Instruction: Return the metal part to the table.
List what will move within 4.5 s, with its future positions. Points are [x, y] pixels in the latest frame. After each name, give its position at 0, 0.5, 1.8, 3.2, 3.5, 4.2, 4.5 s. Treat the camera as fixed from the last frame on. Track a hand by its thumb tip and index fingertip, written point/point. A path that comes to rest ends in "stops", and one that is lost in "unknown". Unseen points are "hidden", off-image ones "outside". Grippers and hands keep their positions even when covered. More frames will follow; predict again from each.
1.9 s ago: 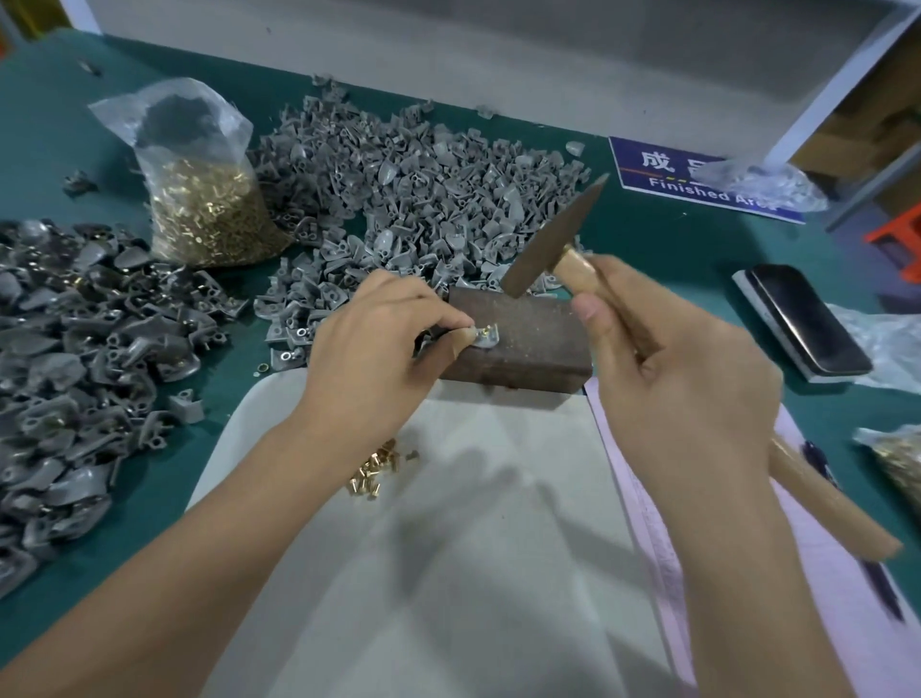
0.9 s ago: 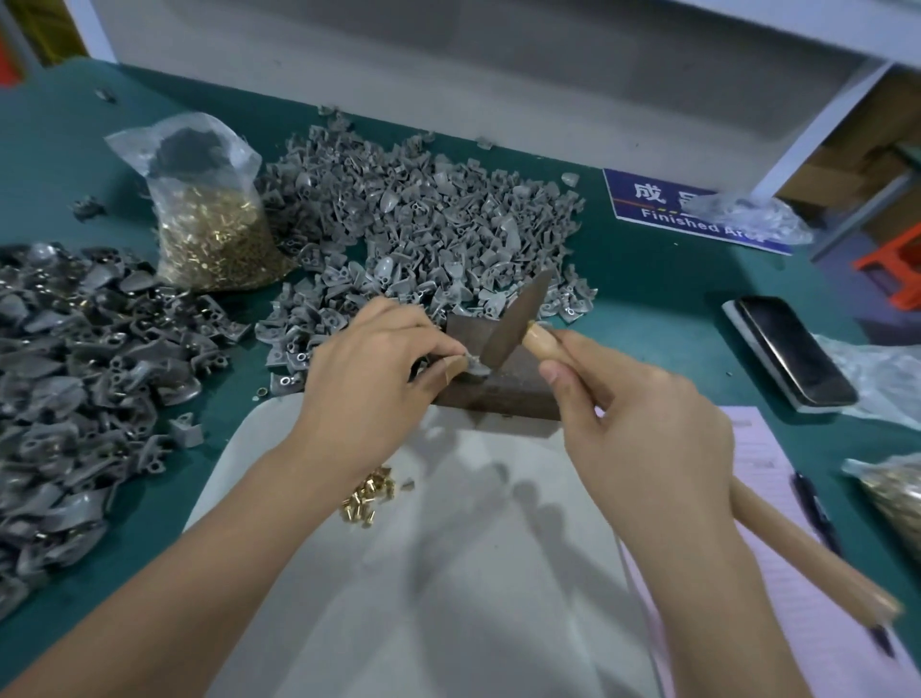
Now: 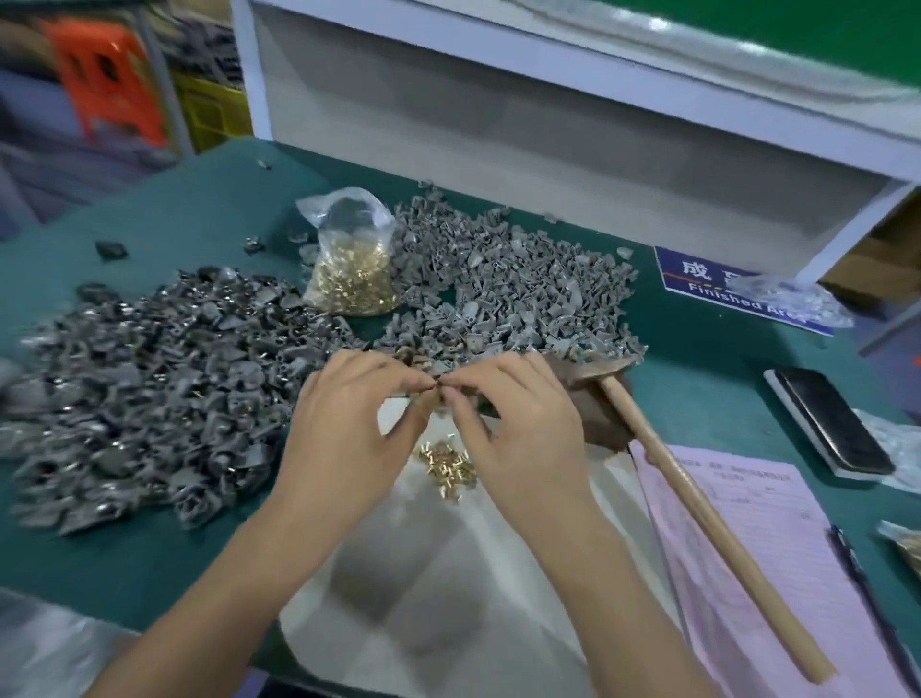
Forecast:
small grey metal part: [437, 386] [208, 393] hidden hidden hidden hidden hidden
left hand: [433, 399]/[432, 389] [198, 410]/[196, 396] [432, 406]/[431, 381] [462, 411]/[473, 401] [470, 415]/[480, 402] [543, 372]/[553, 367] [534, 386]/[544, 379]
right hand: [456, 386]/[456, 381] [223, 393]/[221, 398] [487, 475]/[489, 460] [489, 476]/[491, 469] [498, 464]/[499, 466] [615, 414]/[610, 406] [575, 456]/[569, 453]

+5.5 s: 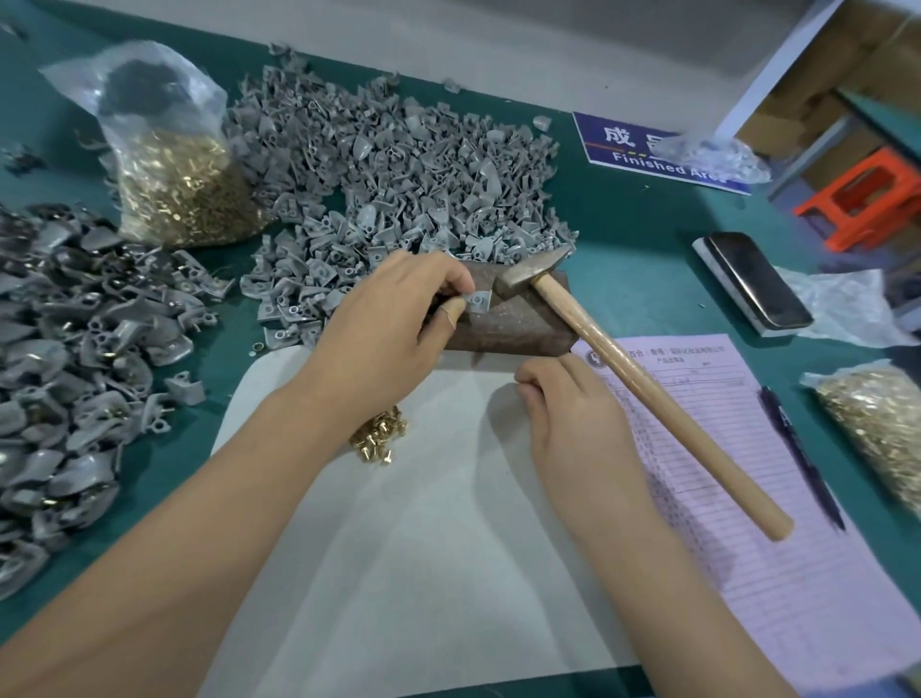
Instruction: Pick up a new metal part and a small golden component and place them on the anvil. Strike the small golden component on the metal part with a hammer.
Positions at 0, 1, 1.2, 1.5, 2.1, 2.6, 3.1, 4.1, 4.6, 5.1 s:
right hand: [527, 385]/[519, 383] [542, 295]/[532, 285] [495, 263]/[497, 277] [488, 287]/[491, 292] [472, 286]/[470, 297] [482, 280]/[477, 312] [485, 299]/[481, 301] [480, 296]/[476, 309] [480, 290]/[477, 309] [570, 294]/[585, 317]

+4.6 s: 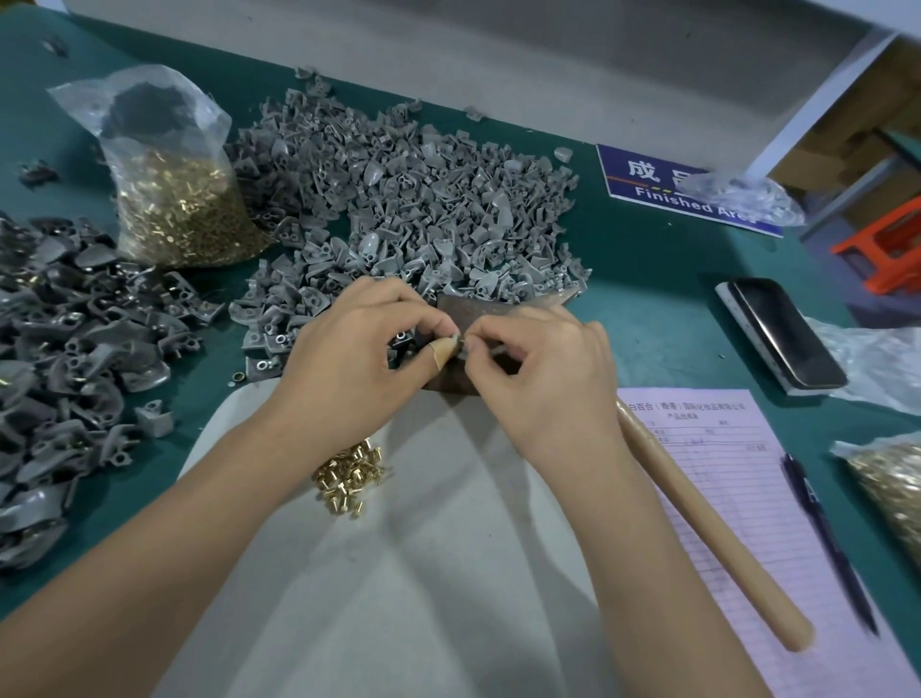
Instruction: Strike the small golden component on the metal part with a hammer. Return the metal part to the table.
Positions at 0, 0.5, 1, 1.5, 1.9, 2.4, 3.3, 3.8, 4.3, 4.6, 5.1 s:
wooden-handled hammer: [655, 461] [644, 447] [694, 436] [670, 409] [655, 430] [649, 411] [642, 445] [645, 471] stops
small grey metal part: [459, 347] [469, 349] [470, 347] [471, 345] [471, 349] [472, 345] [471, 345] [467, 346] [326, 361] [13, 409] outside
left hand: [453, 342]/[455, 335] [457, 340]/[457, 336] [458, 341]/[459, 336] [460, 343]/[457, 339] [463, 344]/[458, 339] [458, 341]/[457, 339] [457, 339]/[455, 339] [451, 340]/[450, 338] [312, 369]/[313, 361] outside outside
right hand: [474, 332]/[470, 352] [571, 342]/[587, 368] [584, 348]/[603, 337] [567, 312]/[567, 286] [528, 322]/[526, 323] [561, 298]/[548, 293] [543, 345]/[560, 320] [558, 343]/[554, 339] [339, 354]/[341, 354] [32, 407]/[14, 415] outside

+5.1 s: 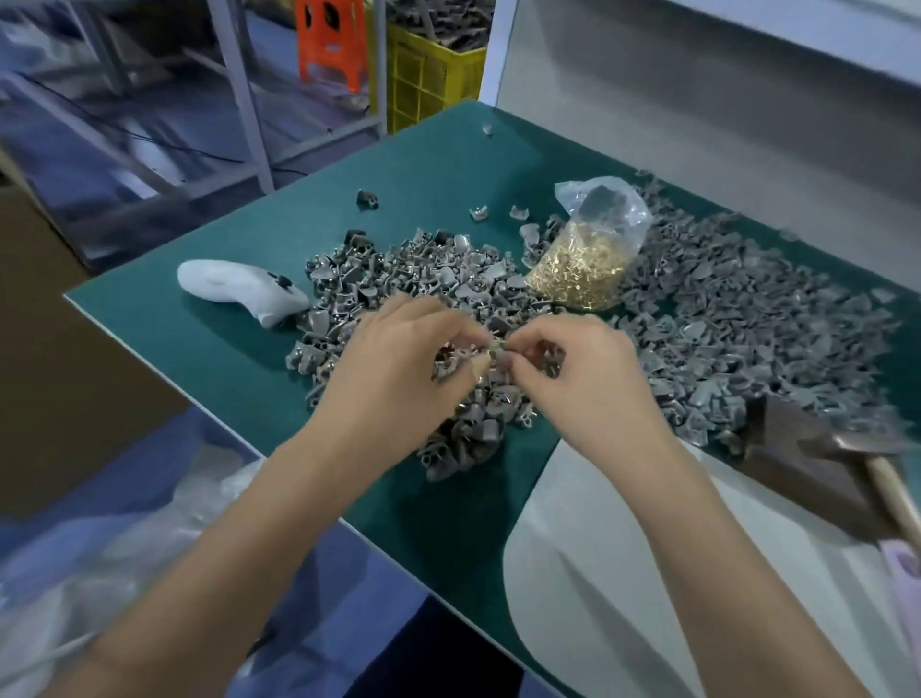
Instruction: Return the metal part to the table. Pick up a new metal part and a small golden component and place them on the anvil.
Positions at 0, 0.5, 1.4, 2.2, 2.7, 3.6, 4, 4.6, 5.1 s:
small grey metal part: hidden hidden hidden [798, 416] [802, 449] [803, 461] [814, 469] [799, 459] [807, 454]
left hand: [485, 357]/[484, 339] [663, 447]/[670, 440] [670, 427]/[676, 422] [821, 423]/[824, 415] [792, 441]/[807, 434] [813, 479]/[811, 451] [821, 492]/[823, 457] [806, 466]/[804, 459] [815, 465]/[809, 445]
right hand: [503, 354]/[504, 358] [705, 475]/[710, 480] [698, 513]/[701, 503] [755, 499]/[766, 499] [879, 471]/[872, 451] [863, 462]/[855, 448] [876, 456]/[868, 443] [873, 444]/[862, 449] [852, 445]/[844, 449]

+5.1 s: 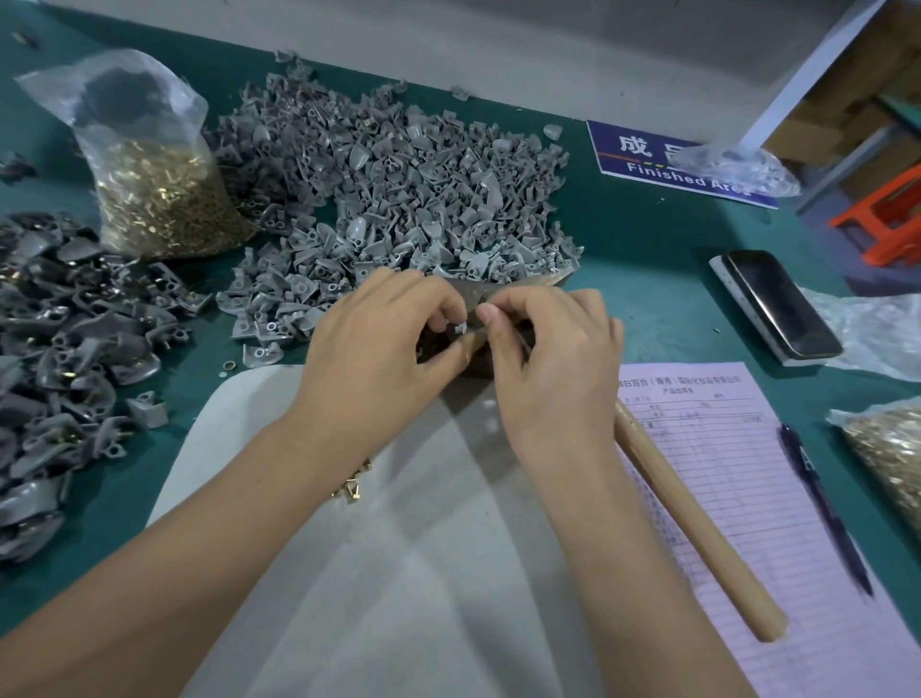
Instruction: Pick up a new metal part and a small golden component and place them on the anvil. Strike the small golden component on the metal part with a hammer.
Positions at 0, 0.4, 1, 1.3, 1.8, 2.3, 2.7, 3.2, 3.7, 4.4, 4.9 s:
wooden-handled hammer: [645, 455] [645, 455] [645, 455] [645, 455] [645, 455] [645, 455] [645, 455] [645, 455] [639, 436] [660, 397] [642, 388]
left hand: [471, 338]/[458, 320] [460, 331]/[465, 297] [460, 327]/[460, 317] [459, 324]/[461, 317] [459, 327]/[462, 319] [455, 327]/[459, 318] [453, 325]/[457, 320] [455, 325]/[458, 321] [460, 324]/[457, 324] [463, 323]/[460, 317] [465, 322]/[460, 317]
right hand: [490, 303]/[491, 309] [480, 306]/[480, 309] [478, 318]/[475, 324] [481, 320]/[472, 321] [477, 325]/[475, 330] [475, 316]/[467, 323] [478, 321]/[464, 332] [482, 325]/[472, 333] [540, 318]/[556, 313] [559, 298]/[560, 298] [549, 288]/[548, 277]

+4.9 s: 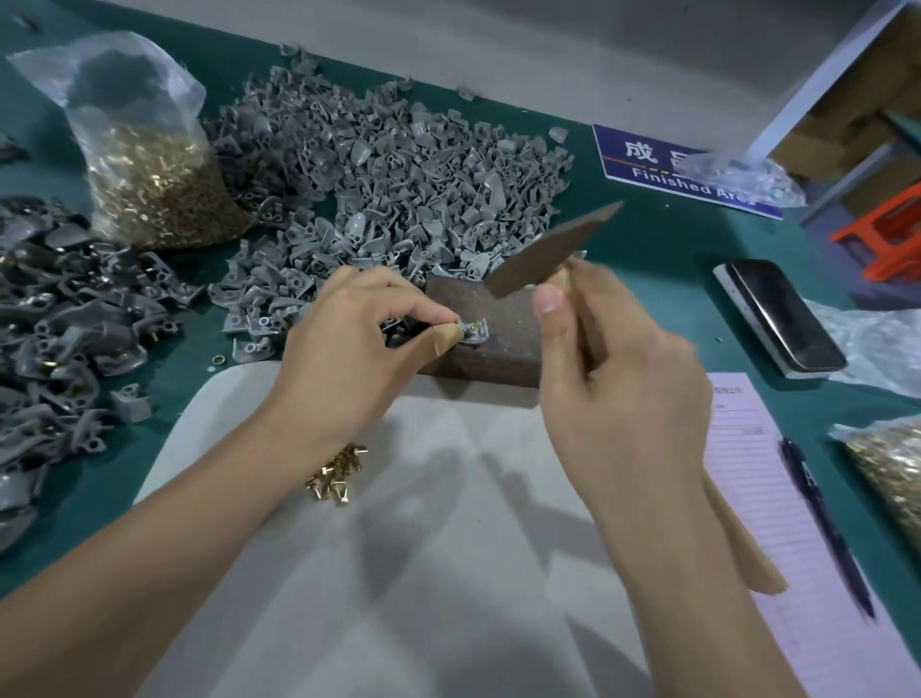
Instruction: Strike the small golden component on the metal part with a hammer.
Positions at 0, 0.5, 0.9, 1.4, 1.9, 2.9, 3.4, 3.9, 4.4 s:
wooden-handled hammer: [645, 396] [661, 395] [669, 398] [657, 412] [664, 420] stops
small grey metal part: [473, 331] [475, 332] [474, 333] [471, 325] [195, 333] hidden hidden hidden hidden
left hand: [463, 323]/[458, 318] [464, 326]/[461, 318] [464, 321]/[461, 317] [456, 316]/[456, 317] [173, 331]/[186, 315] [154, 326]/[171, 309] [343, 345]/[335, 312] [343, 354]/[331, 319] [391, 292]/[403, 271]
right hand: [551, 290]/[550, 278] [573, 283]/[574, 266] [593, 296]/[580, 264] [565, 332]/[553, 302] [215, 324]/[211, 321] [241, 324]/[243, 337] [407, 363]/[399, 363] [350, 443]/[344, 417] [379, 440]/[365, 427]

